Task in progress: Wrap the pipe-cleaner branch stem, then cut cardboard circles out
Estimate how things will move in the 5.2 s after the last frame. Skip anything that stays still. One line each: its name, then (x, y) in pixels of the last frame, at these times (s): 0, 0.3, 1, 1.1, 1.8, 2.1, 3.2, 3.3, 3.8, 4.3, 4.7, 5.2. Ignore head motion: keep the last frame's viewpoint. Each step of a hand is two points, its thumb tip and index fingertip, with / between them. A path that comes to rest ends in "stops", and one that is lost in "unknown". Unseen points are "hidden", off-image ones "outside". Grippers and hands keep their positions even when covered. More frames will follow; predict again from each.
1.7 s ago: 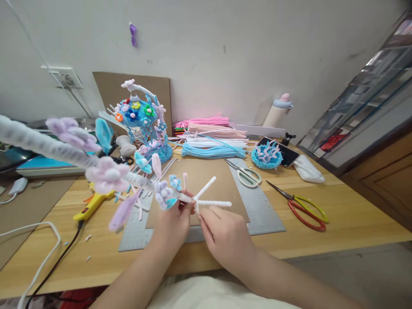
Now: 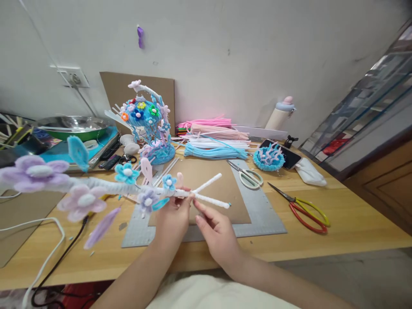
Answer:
white pipe-cleaner branch with flowers: (132, 190) (156, 184) (147, 172) (150, 173) (157, 171) (181, 162) (183, 167) (184, 166) (173, 160) (152, 163) (161, 161) (184, 165)
left hand: (190, 194)/(188, 193) (192, 199)/(193, 198) (200, 201)/(193, 199) (201, 201)/(194, 199) (189, 197)/(190, 196) (192, 202)/(195, 200) (204, 222)/(207, 224) (202, 219)/(204, 221) (200, 205)/(196, 204) (192, 198)/(190, 198) (198, 204)/(194, 203) (195, 209)/(198, 209)
right hand: (197, 217)/(191, 201) (203, 210)/(200, 211) (214, 206)/(204, 199) (215, 205)/(203, 199) (200, 212)/(197, 215) (205, 204)/(201, 206) (209, 225)/(212, 225) (208, 226)/(212, 224) (204, 207)/(206, 210) (203, 213)/(195, 219) (198, 213)/(204, 218) (204, 215)/(204, 220)

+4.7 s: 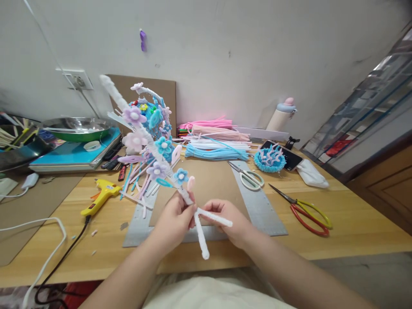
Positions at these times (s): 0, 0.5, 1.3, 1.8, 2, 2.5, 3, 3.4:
white pipe-cleaner branch with flowers: (162, 161) (186, 166) (175, 161) (162, 162) (176, 163) (150, 170) (160, 177) (174, 168)
left hand: (199, 204)/(195, 203) (195, 210)/(198, 209) (201, 210)/(197, 209) (198, 205)/(194, 204) (198, 211)/(197, 213) (193, 197)/(188, 196) (197, 203)/(197, 206) (197, 206)/(197, 213)
right hand: (199, 213)/(204, 218) (204, 215)/(205, 220) (201, 210)/(199, 215) (199, 208)/(197, 213) (204, 209)/(208, 215) (210, 220)/(195, 216) (202, 213)/(198, 219) (205, 207)/(204, 214)

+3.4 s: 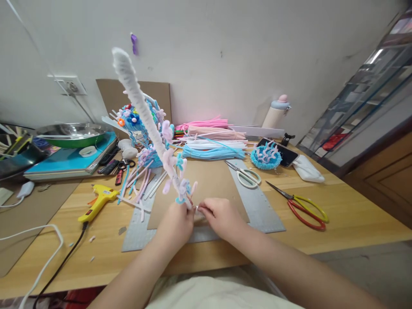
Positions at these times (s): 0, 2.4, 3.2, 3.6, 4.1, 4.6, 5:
white pipe-cleaner branch with flowers: (170, 170) (138, 188) (155, 180) (183, 161) (175, 158) (194, 164) (196, 159)
left hand: (194, 206)/(194, 214) (195, 208)/(194, 220) (191, 203)/(192, 207) (192, 195)/(193, 199) (192, 195)/(192, 195) (194, 195)/(199, 188) (194, 196)/(195, 197)
right hand: (202, 208)/(201, 214) (200, 214)/(199, 215) (197, 217)/(197, 226) (194, 211)/(191, 211) (204, 209)/(199, 202) (207, 209)/(200, 206) (204, 200)/(200, 202)

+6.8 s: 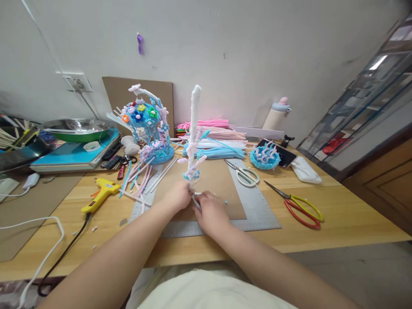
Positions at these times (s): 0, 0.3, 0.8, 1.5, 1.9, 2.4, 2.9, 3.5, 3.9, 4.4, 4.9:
left hand: (195, 192)/(190, 195) (193, 192)/(191, 195) (193, 192)/(196, 193) (196, 190)/(197, 192) (194, 198)/(191, 196) (195, 201)/(194, 198) (195, 201)/(193, 199) stops
right hand: (196, 208)/(196, 203) (199, 207)/(194, 206) (201, 207)/(193, 205) (192, 190)/(192, 187) (193, 190)/(193, 189) (198, 197)/(191, 188) (200, 199)/(193, 192) (199, 196)/(195, 195) (198, 196)/(195, 196) (200, 198)/(195, 196) (209, 205)/(201, 203)

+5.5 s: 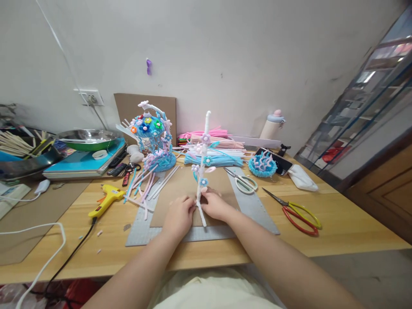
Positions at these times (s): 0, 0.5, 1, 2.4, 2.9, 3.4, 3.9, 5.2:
white pipe-cleaner branch with flowers: (203, 163) (214, 167) (217, 161) (206, 162) (230, 155) (232, 164) (204, 167) (224, 161)
left hand: (194, 206)/(196, 209) (193, 207)/(193, 206) (196, 201)/(193, 210) (197, 207)/(201, 209) (195, 195)/(202, 206) (200, 200)/(202, 208) (199, 220)/(207, 221) (198, 209)/(195, 209)
right hand: (202, 204)/(197, 199) (199, 199)/(197, 202) (198, 198)/(197, 199) (202, 192)/(200, 198) (205, 195)/(204, 201) (203, 198)/(202, 206) (208, 201)/(206, 210) (201, 203)/(201, 210)

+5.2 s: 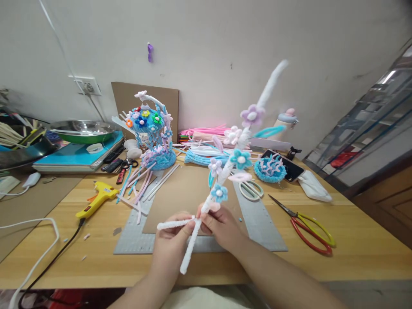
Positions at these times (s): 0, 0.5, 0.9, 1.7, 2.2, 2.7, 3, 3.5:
white pipe-cleaner branch with flowers: (229, 165) (220, 173) (217, 171) (232, 166) (227, 165) (211, 157) (202, 158) (204, 160)
left hand: (196, 221)/(193, 220) (201, 224)/(197, 220) (197, 224)/(200, 224) (197, 213)/(200, 222) (201, 210)/(201, 218) (200, 202)/(197, 210) (195, 203)/(199, 196) (198, 214)/(206, 202)
right hand: (201, 214)/(200, 221) (209, 211)/(204, 217) (206, 211)/(203, 219) (206, 203)/(203, 211) (203, 203)/(202, 211) (200, 192)/(199, 195) (195, 190)/(197, 190) (196, 190)/(196, 188)

